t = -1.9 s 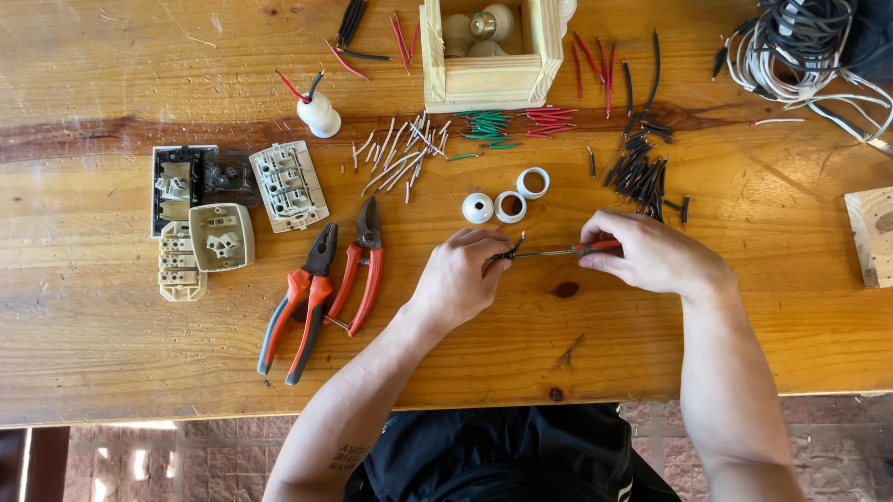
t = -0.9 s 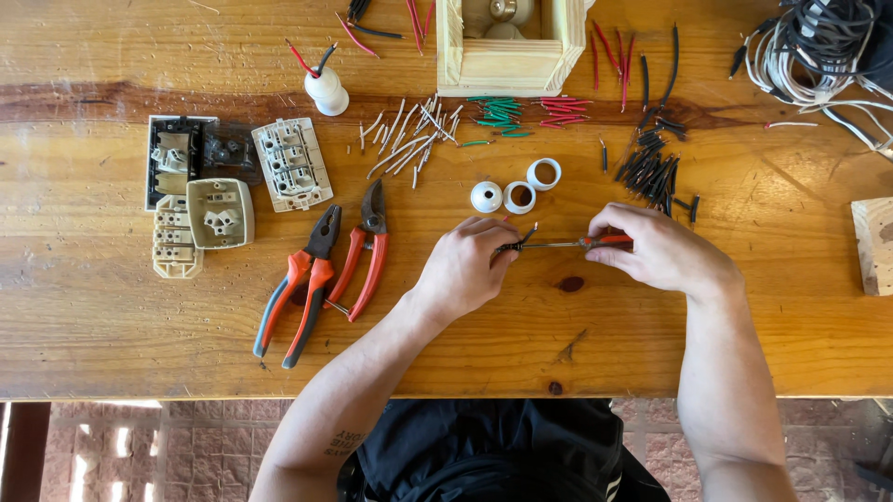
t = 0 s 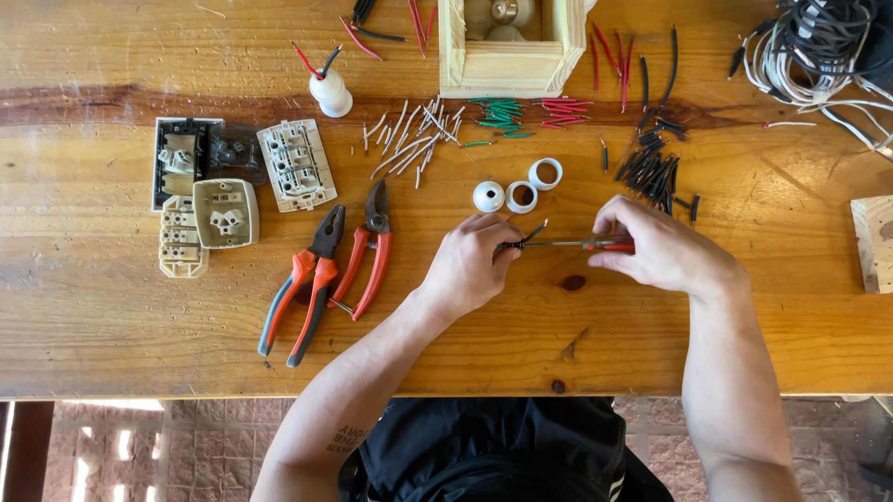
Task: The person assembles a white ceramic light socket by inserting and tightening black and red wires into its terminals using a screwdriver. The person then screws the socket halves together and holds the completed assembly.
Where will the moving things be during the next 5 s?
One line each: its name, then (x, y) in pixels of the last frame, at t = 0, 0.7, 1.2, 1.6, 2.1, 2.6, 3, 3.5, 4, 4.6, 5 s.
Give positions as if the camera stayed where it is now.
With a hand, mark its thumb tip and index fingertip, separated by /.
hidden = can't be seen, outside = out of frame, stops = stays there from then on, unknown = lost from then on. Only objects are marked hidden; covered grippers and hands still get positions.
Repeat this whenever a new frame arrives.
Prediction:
red-handled screwdriver: (580, 244) (579, 247) (577, 243) (579, 244) (578, 243) (577, 238) (577, 238) (575, 235) (571, 232) (568, 243) (557, 247)
right hand: (593, 253)/(592, 238) (587, 251)/(585, 241) (587, 252)/(584, 234) (587, 253)/(585, 236) (588, 261)/(586, 235) (585, 243)/(579, 231) (583, 243)/(578, 229) (579, 239)/(576, 222) (564, 249)/(570, 235) (548, 236)/(579, 261) (547, 245)/(559, 245)

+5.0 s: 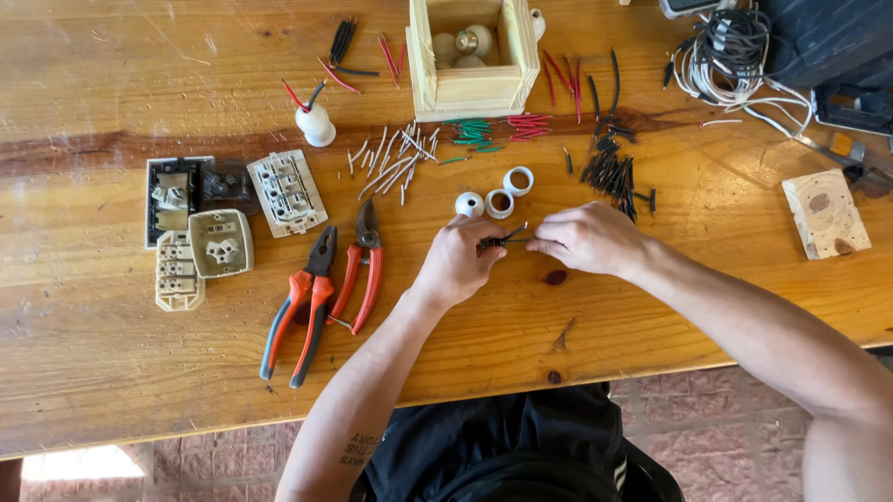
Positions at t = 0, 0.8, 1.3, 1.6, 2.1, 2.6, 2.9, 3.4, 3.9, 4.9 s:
red-handled screwdriver: (537, 241) (574, 197) (569, 216) (565, 218) (552, 202) stops
short red wire: hidden hidden hidden hidden (463, 224) (463, 204) (495, 203) (524, 201) (506, 203) (551, 186)
left hand: (498, 246)/(502, 234) (491, 256)/(498, 220) (488, 259)/(494, 225) (477, 261)/(479, 224) (441, 257)/(438, 233) (440, 226)/(437, 215) (472, 212)/(469, 210) (465, 207)/(468, 199) (467, 209)/(470, 205) (479, 250)/(490, 221)
right hand: (528, 240)/(539, 240) (558, 224)/(558, 205) (547, 231)/(554, 194) (549, 228)/(555, 193) (530, 196)/(531, 201) (524, 192)/(523, 199) (502, 206)/(500, 189) (538, 195)/(534, 193) (526, 199)/(523, 196) (541, 189)/(525, 189)

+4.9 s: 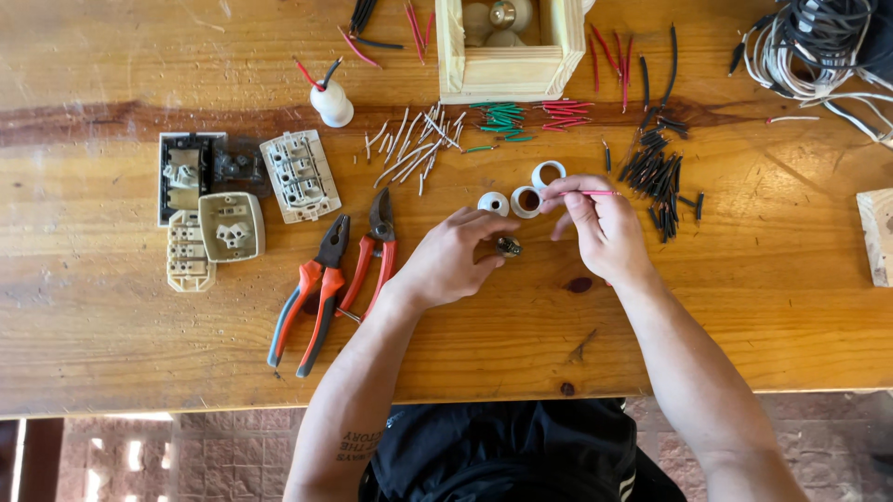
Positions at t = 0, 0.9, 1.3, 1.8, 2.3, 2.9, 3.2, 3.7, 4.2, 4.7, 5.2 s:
short red wire: (583, 194) (546, 222) (545, 225) (576, 207) (546, 232) (542, 231) (542, 235) (540, 240) (541, 238) (532, 249) (531, 252)
right hand: (571, 197)/(554, 195) (525, 236)/(524, 226) (523, 239)/(523, 229) (577, 217)/(557, 202) (537, 234)/(534, 231) (531, 232)/(527, 231) (526, 236)/(526, 233) (523, 242)/(524, 236) (528, 244)/(521, 235) (525, 249)/(520, 241) (522, 248)/(524, 243)

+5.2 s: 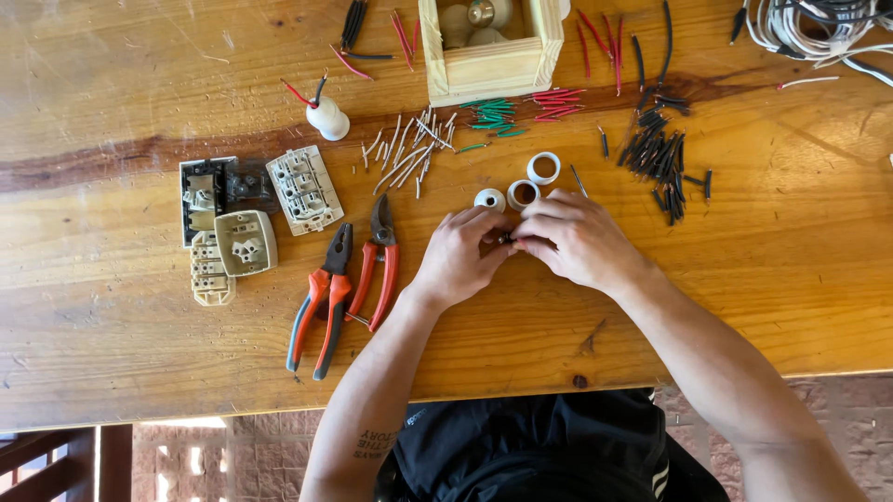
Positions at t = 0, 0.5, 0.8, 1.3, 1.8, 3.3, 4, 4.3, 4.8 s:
red-handled screwdriver: (587, 199) (599, 219) (612, 226) (583, 243) (582, 239) (576, 238) (570, 239) (578, 242) (565, 239)
right hand: (520, 240)/(521, 235) (584, 234)/(603, 218) (609, 248)/(628, 240) (609, 255)/(596, 227) (602, 251)/(603, 231) (576, 254)/(572, 229) (566, 243)/(569, 239) (565, 252)/(570, 232) (561, 228)/(580, 252)

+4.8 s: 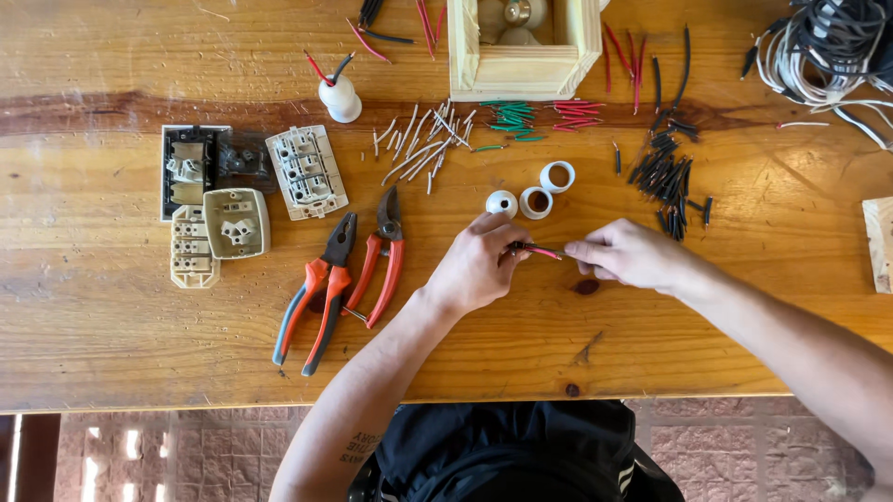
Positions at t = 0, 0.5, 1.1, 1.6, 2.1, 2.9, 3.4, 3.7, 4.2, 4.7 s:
red-handled screwdriver: (575, 252) (575, 248) (575, 256) (589, 252) (604, 264) (585, 249) (577, 253) (578, 245) (580, 257) (576, 246)
short red wire: (544, 252) (540, 252) (541, 249) (541, 247) (526, 251) stops
right hand: (571, 240)/(584, 265) (570, 254)/(576, 246) (555, 255)/(583, 276) (590, 269)/(602, 273) (612, 273)/(601, 251) (592, 252)/(596, 250) (582, 250)/(586, 259) (577, 263)/(584, 247) (576, 245)/(589, 260) (573, 255)/(579, 234)

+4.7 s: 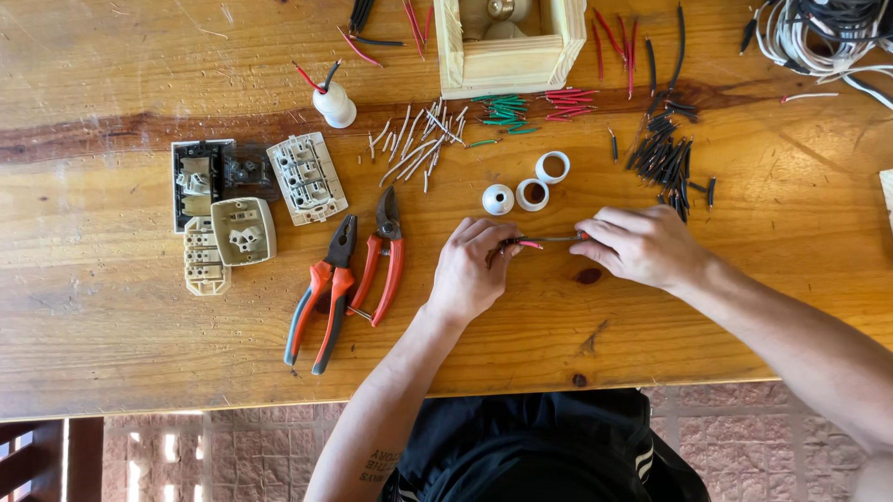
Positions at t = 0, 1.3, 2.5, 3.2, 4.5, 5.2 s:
red-handled screwdriver: (576, 237) (573, 244) (593, 261) hidden (617, 163) (617, 163)
socket terminal core with black wire: (507, 243) (507, 244) (510, 245) (460, 272) (502, 233) (504, 237)
short red wire: (530, 244) (526, 244) (531, 245) (470, 218) (534, 209) (521, 221)
white domed socket cap: (498, 199) (498, 199) (498, 199) (498, 199) (554, 196) (547, 201)
left hand: (516, 247)/(517, 237) (517, 247)/(520, 240) (518, 248)/(518, 240) (466, 255)/(482, 241) (530, 218)/(516, 218) (530, 216)/(515, 219)
right hand: (574, 246)/(579, 225) (558, 236)/(584, 267) (541, 246)/(561, 274) (571, 185)/(595, 163) (574, 196)/(552, 171) (545, 218)/(547, 179)

